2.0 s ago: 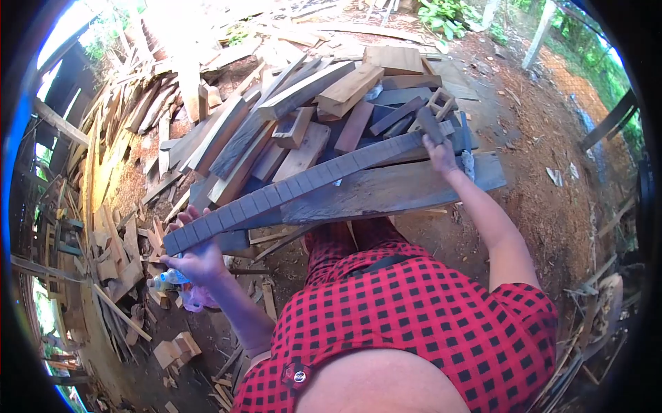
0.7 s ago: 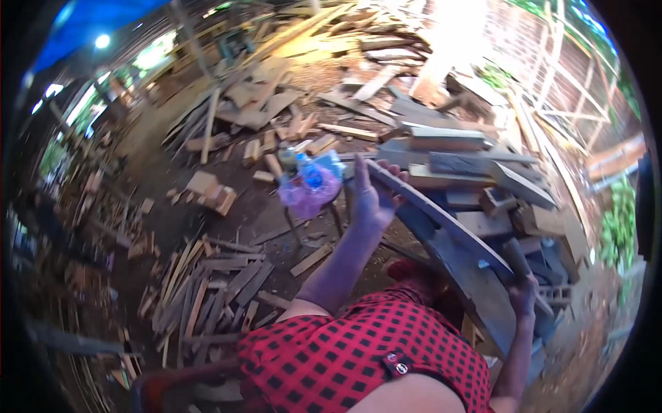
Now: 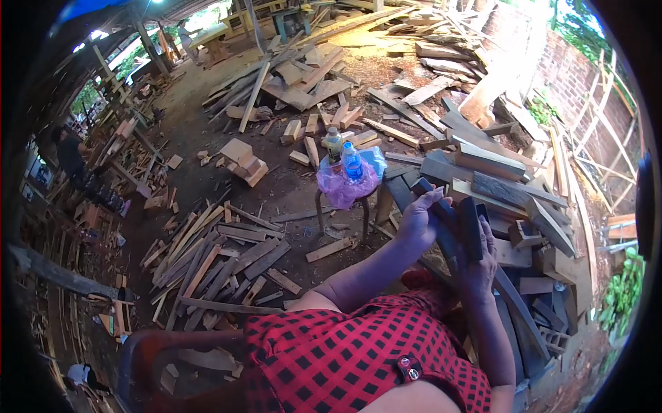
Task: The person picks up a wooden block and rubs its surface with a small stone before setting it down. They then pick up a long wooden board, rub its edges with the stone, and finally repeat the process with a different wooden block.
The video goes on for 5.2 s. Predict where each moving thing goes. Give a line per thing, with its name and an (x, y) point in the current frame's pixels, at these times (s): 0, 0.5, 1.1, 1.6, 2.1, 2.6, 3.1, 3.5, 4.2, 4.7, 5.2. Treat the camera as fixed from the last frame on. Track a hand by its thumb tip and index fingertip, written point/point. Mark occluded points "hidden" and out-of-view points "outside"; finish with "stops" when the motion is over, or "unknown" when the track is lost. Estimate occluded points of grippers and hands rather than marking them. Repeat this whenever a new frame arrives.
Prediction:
long dark slotted wooden board: (480, 256) (476, 250) (492, 264) (501, 280) (494, 268) (495, 274) (494, 275) (493, 273) (499, 279) (499, 283) (494, 278)
small dark rubbing stone: (471, 229) (555, 339) (537, 323) (555, 355) (443, 204) (528, 303) (553, 350) (510, 300) (479, 236) (548, 339) (547, 369)
left hand: (435, 192)/(430, 186) (433, 190)/(430, 188) (443, 191)/(446, 194) (438, 184)/(441, 187) (412, 180)/(433, 179) (411, 178)/(437, 185) (413, 173)/(437, 184) (422, 165)/(440, 184) (420, 167)/(451, 174) (428, 166)/(446, 171) (416, 153)/(435, 165)
right hand: (471, 247)/(479, 220) (540, 335)/(547, 328) (526, 329)/(536, 322) (551, 349)/(541, 358) (437, 225)/(451, 193) (516, 311)/(533, 297) (545, 346)/(546, 352) (505, 308)/(523, 293) (467, 256)/(489, 228) (540, 341)/(547, 336) (544, 366)/(540, 371)

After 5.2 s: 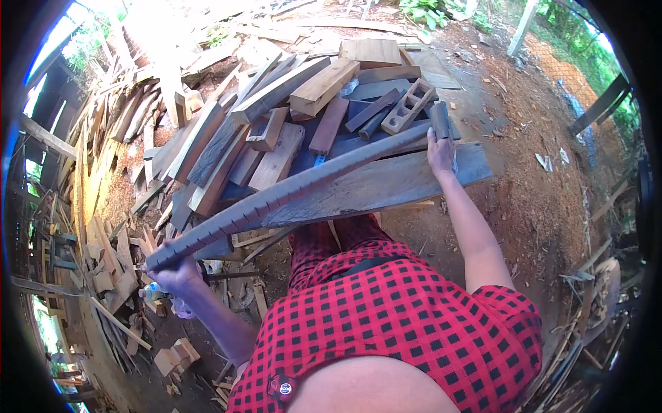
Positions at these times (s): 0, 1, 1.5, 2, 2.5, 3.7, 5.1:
long dark slotted wooden board: (290, 189) (299, 195) (300, 192) (300, 191) (266, 146) (307, 177) (298, 189)
small dark rubbing stone: (440, 121) (419, 129) (320, 173) (419, 132) (295, 116) hidden (308, 187)
left hand: (140, 265)/(153, 248) (132, 273)/(143, 258) (130, 273)/(140, 254) (121, 275)/(132, 254) (51, 263)/(55, 179) (222, 226)/(225, 197) (235, 232)/(229, 204)
right hand: (432, 127)/(439, 130) (415, 141)/(420, 138) (325, 192)/(322, 169) (415, 147)/(419, 142) (311, 147)/(300, 102) (354, 136)/(344, 145) (318, 207)/(311, 178)

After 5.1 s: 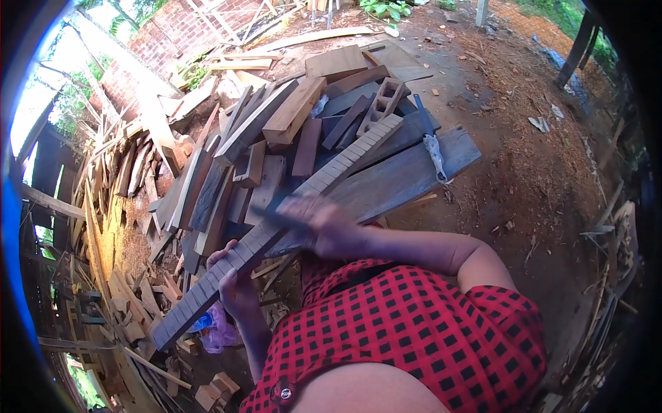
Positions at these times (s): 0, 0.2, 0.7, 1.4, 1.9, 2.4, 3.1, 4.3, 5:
long dark slotted wooden board: (277, 222) (276, 222) (274, 224) (277, 228) (278, 221) (279, 220) (272, 238) (227, 243) (207, 170)
small dark rubbing stone: (281, 221) (317, 173) (302, 186) (407, 112) (379, 127) (346, 164) (369, 134) (354, 176) (347, 192)
left hand: (228, 272)/(220, 248) (221, 274)/(216, 252) (232, 279)/(211, 255) (235, 285)/(218, 265) (218, 276)/(212, 256) (213, 272)/(218, 259) (218, 268)/(221, 259) (184, 309)/(188, 299) (166, 222)/(174, 218)
right hand: (295, 237)/(282, 212) (323, 191)/(315, 173) (303, 204)/(298, 184) (401, 121)/(411, 127) (377, 143)/(384, 146) (344, 178)/(346, 159) (366, 151)/(373, 142) (360, 186)/(358, 172) (354, 204)/(350, 186)

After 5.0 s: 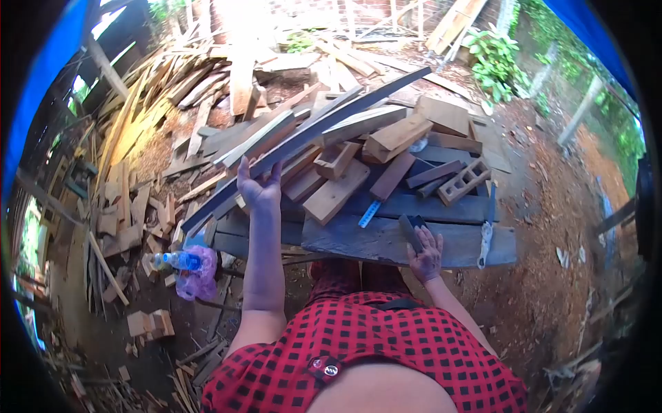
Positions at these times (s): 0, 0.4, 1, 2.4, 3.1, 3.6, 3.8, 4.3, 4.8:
long dark slotted wooden board: (300, 137) (258, 139) (269, 150) (274, 154) stops
small dark rubbing stone: (411, 233) (409, 235) (410, 235) (411, 232) (439, 219) (441, 218) (467, 216) (383, 231) (429, 207)
light brown wooden block: (397, 136) (397, 136) (397, 136) (397, 136) (404, 134) (393, 140) (388, 178) (388, 230) (381, 232)
left hand: (238, 160)/(247, 161) (209, 155)/(217, 154) (217, 151)/(229, 150) (335, 272)/(327, 245) (397, 161)/(380, 128) (365, 144)/(365, 150) (355, 192)/(352, 180) (363, 258)/(336, 204) (363, 258)/(328, 199)
right hand: (410, 247)/(416, 231) (409, 247)/(414, 230) (408, 246)/(413, 229) (410, 246)/(418, 231) (436, 231)/(445, 217) (437, 234)/(446, 221) (460, 227)/(457, 226) (381, 246)/(387, 227) (425, 222)/(431, 219)

